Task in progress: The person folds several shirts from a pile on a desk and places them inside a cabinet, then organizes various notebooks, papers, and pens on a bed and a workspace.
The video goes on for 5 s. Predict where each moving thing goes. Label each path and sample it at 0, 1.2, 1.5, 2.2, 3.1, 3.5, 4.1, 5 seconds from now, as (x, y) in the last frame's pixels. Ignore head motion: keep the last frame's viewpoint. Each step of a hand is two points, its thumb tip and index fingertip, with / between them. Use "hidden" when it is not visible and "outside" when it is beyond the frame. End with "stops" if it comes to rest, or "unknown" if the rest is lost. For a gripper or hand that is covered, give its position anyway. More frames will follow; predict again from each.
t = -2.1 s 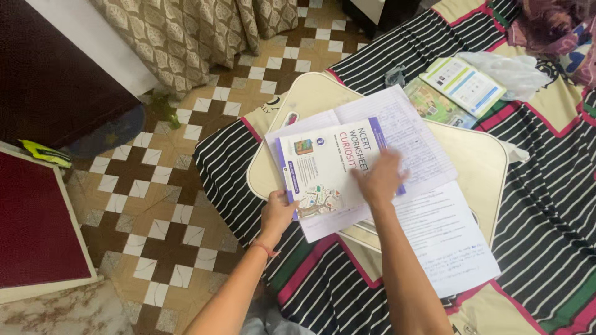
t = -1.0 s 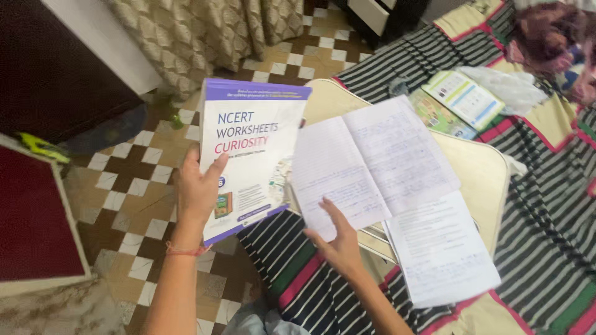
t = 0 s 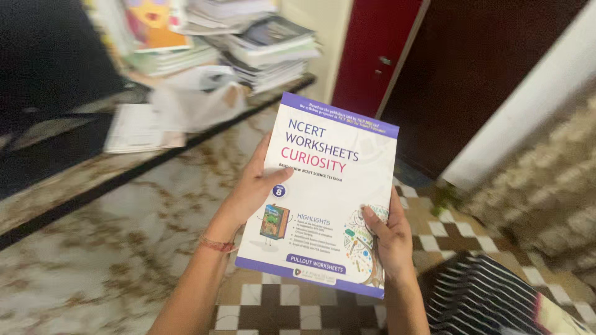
white and purple NCERT workbook: (321, 194) outside outside outside hidden hidden hidden hidden
left hand: (293, 171)/(282, 130) outside outside outside outside outside outside outside
right hand: (367, 210)/(374, 184) outside outside outside (20, 295)/(72, 235) outside outside outside

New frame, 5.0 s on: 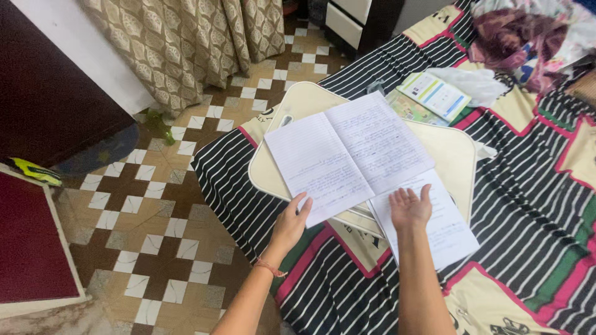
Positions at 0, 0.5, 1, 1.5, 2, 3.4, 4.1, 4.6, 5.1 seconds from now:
ruled notebook with beach cover: (349, 155) (347, 145) (279, 68) (294, 182) (299, 191) (296, 190) (296, 186) (305, 186) (305, 189)
left hand: (309, 203)/(303, 197) (305, 211)/(291, 194) (251, 129)/(147, 60) (235, 206)/(221, 194) (226, 208)/(233, 204) (224, 204)/(225, 197) (236, 214)/(226, 202) (243, 225)/(231, 209) (245, 226)/(238, 213)
right hand: (429, 185)/(405, 189) (400, 157)/(398, 157) (377, 30)/(375, 29) (253, 198)/(249, 181) (263, 263)/(252, 241) (334, 219)/(338, 215) (346, 214)/(387, 210) (357, 211)/(400, 201) (364, 191)/(381, 185)

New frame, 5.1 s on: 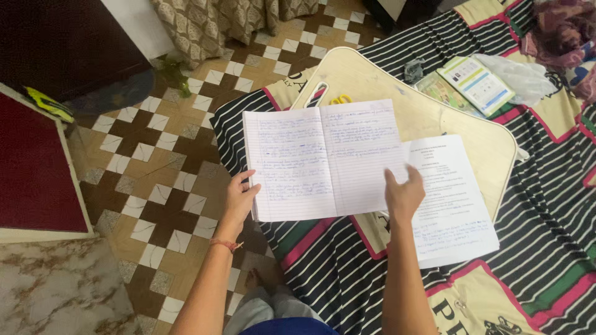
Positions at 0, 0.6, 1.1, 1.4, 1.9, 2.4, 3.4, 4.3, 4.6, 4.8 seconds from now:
left hand: (259, 186)/(254, 171) (262, 183)/(266, 178) (268, 177)/(268, 178) (270, 179)/(268, 183) (262, 172)/(263, 177) (275, 163)/(275, 166) (267, 164)/(261, 167) (270, 166)/(266, 169) (267, 160)/(265, 174) (267, 165)/(263, 171)
right hand: (386, 173)/(405, 170) (364, 184)/(361, 178) (302, 213)/(306, 194) (387, 191)/(418, 189) (345, 186)/(345, 182) (318, 191)/(316, 196) (281, 213)/(279, 198) (295, 197)/(292, 194) (293, 196)/(300, 199) (337, 182)/(342, 188)

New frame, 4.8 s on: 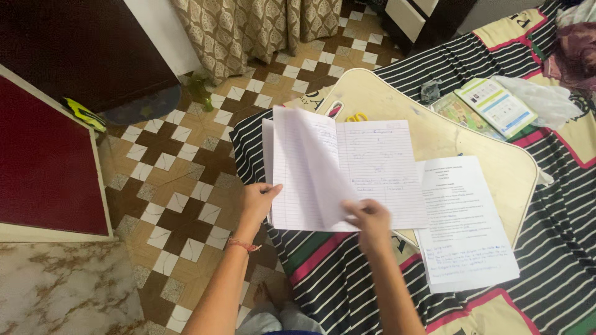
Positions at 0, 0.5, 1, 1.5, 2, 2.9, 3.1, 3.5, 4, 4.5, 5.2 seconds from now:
ruled notebook with beach cover: (342, 175) (337, 172) (374, 166) (353, 138) (106, 177) hidden hidden hidden hidden hidden hidden
left hand: (282, 186)/(277, 192) (291, 180)/(286, 185) (338, 190)/(325, 180) (322, 167)/(325, 167) (112, 205)/(106, 185) unknown
right hand: (350, 204)/(354, 210) (430, 213)/(432, 217) (431, 181)/(414, 191) (388, 169)/(392, 153) (228, 167)/(220, 143) outside outside unknown

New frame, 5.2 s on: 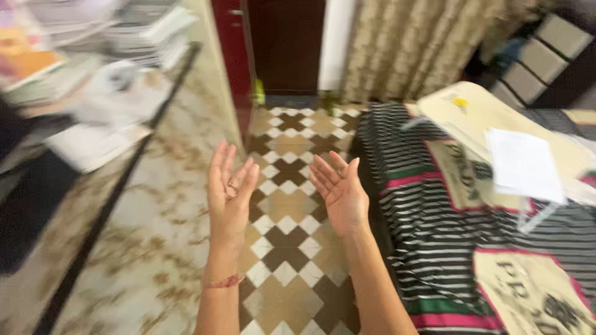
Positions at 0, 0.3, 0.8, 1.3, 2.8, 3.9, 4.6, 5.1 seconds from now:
printed white worksheets: (524, 166) (524, 166) (524, 166) (521, 154) (397, 118) (393, 138) (365, 195) (369, 269)
left hand: (253, 172)/(223, 144) (367, 161)/(346, 136) (417, 118)/(406, 106) (449, 121)/(440, 113) (381, 118)/(366, 96) (340, 122)/(343, 110) (344, 191)/(343, 166) (309, 273)/(295, 239)
right hand: (357, 162)/(328, 154) (458, 176)/(423, 165) (471, 145)/(458, 145) (496, 175)/(491, 181) (429, 144)/(424, 140) (447, 144)/(453, 133) (510, 195)/(514, 178) (413, 240)/(409, 216)

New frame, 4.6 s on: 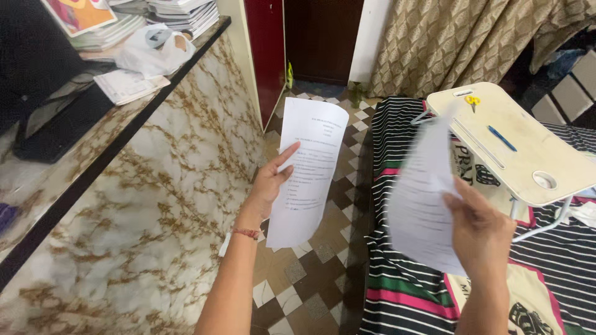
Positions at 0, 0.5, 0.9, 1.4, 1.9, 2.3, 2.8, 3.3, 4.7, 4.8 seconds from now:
printed white worksheets: (307, 172) (268, 243) (139, 330) outside outside outside outside outside hidden hidden
left hand: (295, 167)/(299, 143) (226, 227)/(229, 198) (129, 309)/(129, 268) outside/(50, 296) outside outside outside outside outside outside
right hand: (462, 200)/(470, 183) (336, 221)/(341, 198) (241, 282)/(245, 264) (173, 274)/(182, 257) (93, 259)/(94, 240) (49, 269)/(48, 249) outside outside outside outside

